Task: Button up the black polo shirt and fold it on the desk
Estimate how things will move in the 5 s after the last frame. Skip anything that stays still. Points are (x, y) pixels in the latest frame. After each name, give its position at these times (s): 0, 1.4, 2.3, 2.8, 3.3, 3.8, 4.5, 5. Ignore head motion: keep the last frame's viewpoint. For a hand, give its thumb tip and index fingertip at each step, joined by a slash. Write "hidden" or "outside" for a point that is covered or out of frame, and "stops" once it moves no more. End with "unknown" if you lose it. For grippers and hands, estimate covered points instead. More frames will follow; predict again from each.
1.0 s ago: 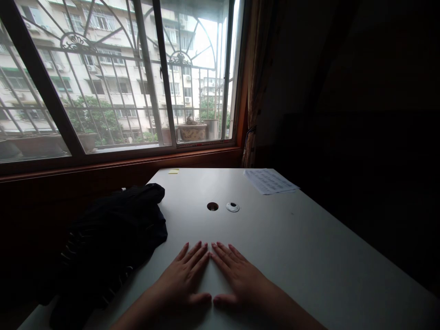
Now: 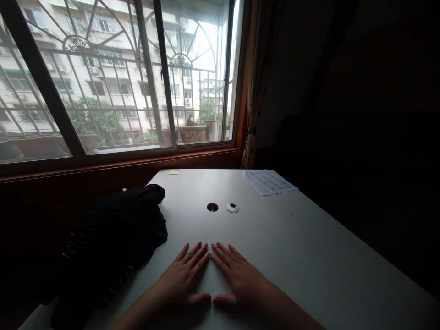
black polo shirt: (120, 235) (120, 235) (138, 233) (176, 247) (190, 244) (245, 263) (238, 269) (223, 273)

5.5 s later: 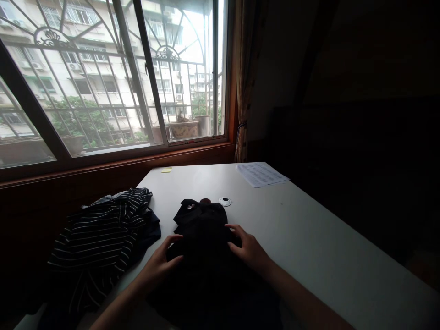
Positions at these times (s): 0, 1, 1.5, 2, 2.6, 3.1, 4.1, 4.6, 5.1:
black polo shirt: (206, 266) (209, 274) (210, 271) (202, 266) (199, 274) (219, 253) (238, 260) (234, 273) (214, 279)
left hand: (183, 256)/(183, 239) (186, 269)/(193, 255) (184, 259)/(194, 262) (165, 241)/(173, 238) (161, 238)/(166, 231) (140, 228)/(145, 226) (215, 329)/(232, 312) (174, 316)/(177, 315) (169, 268)/(179, 265)
right hand: (230, 243)/(225, 227) (227, 245)/(226, 230) (231, 240)/(227, 222) (255, 217)/(247, 202) (236, 252)/(232, 247) (272, 208)/(276, 207) (282, 254)/(278, 234) (333, 299)/(310, 267) (278, 245)/(273, 232)

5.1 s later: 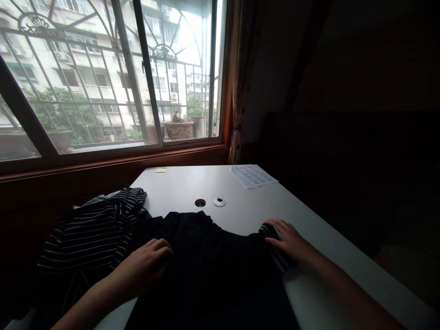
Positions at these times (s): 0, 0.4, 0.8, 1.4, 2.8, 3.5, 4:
black polo shirt: (210, 275) (214, 274) (222, 288) (218, 287) (214, 290) (213, 279) (210, 269)
left hand: (166, 266)/(176, 263) (158, 253)/(167, 241) (165, 277)/(164, 273) (194, 232)/(189, 238) (175, 238)/(180, 228) (184, 223)/(185, 224) (178, 211)/(180, 211)
right hand: (268, 243)/(263, 231) (273, 227)/(273, 228) unknown

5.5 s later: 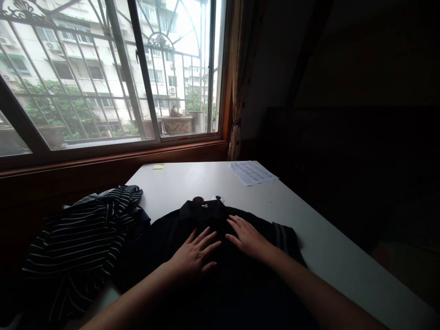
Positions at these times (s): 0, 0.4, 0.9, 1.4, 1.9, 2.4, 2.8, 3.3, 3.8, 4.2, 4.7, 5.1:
black polo shirt: (217, 273) (214, 273) (221, 275) (222, 276) (221, 273) (222, 270) (221, 270) (220, 271) (220, 274) (221, 273) (219, 267) (214, 258)
left hand: (216, 267)/(223, 243) (188, 256)/(191, 232) (158, 246)/(162, 231) (151, 227)/(162, 214) (190, 235)/(193, 234) (212, 231)/(214, 219) (212, 228)/(215, 215) (214, 225)/(214, 213) (192, 228)/(197, 216) (185, 225)/(190, 217) (184, 213)/(186, 209) (181, 204)/(183, 198)
right hand: (228, 236)/(227, 220) (231, 235)/(231, 219) (243, 234)/(240, 217) (248, 231)/(246, 216) (233, 233)/(233, 221) (234, 224)/(232, 215) (223, 229)/(222, 214) (222, 228)/(222, 216) (241, 232)/(238, 217) (256, 227)/(254, 217) (245, 213)/(244, 205) (237, 202)/(237, 196)

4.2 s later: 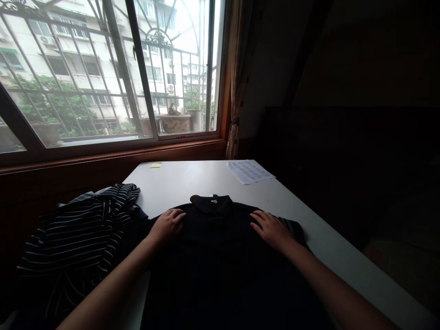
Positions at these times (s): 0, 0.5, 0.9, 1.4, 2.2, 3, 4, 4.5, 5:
black polo shirt: (217, 270) (215, 263) (211, 255) (208, 241) (207, 237) (213, 249) (212, 244) (211, 236) (212, 236)
left hand: (182, 222)/(188, 215) (181, 211)/(184, 207) (178, 202)/(181, 196) (176, 194)/(178, 188) (176, 196)/(179, 190) (170, 260)/(178, 242) (175, 209)/(174, 201) (178, 202)/(177, 195) (175, 209)/(178, 200)
right hand: (253, 224)/(251, 215) (242, 211)/(241, 203) (234, 200)/(235, 194) (229, 192)/(229, 186) (228, 190)/(228, 184) (257, 228)/(253, 217) (251, 206)/(255, 199) (250, 197)/(253, 192) (250, 199)/(253, 192)

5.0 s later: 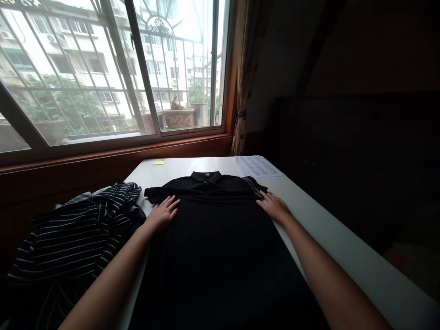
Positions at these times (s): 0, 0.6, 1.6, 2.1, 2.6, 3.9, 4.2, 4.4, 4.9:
black polo shirt: (216, 240) (218, 254) hidden hidden (218, 268) (223, 277) (222, 274) (226, 278) (243, 293)
left hand: (177, 210)/(180, 200) (148, 283)/(164, 264) unknown
right hand: (258, 200)/(261, 192) (273, 247)/(268, 226) unknown

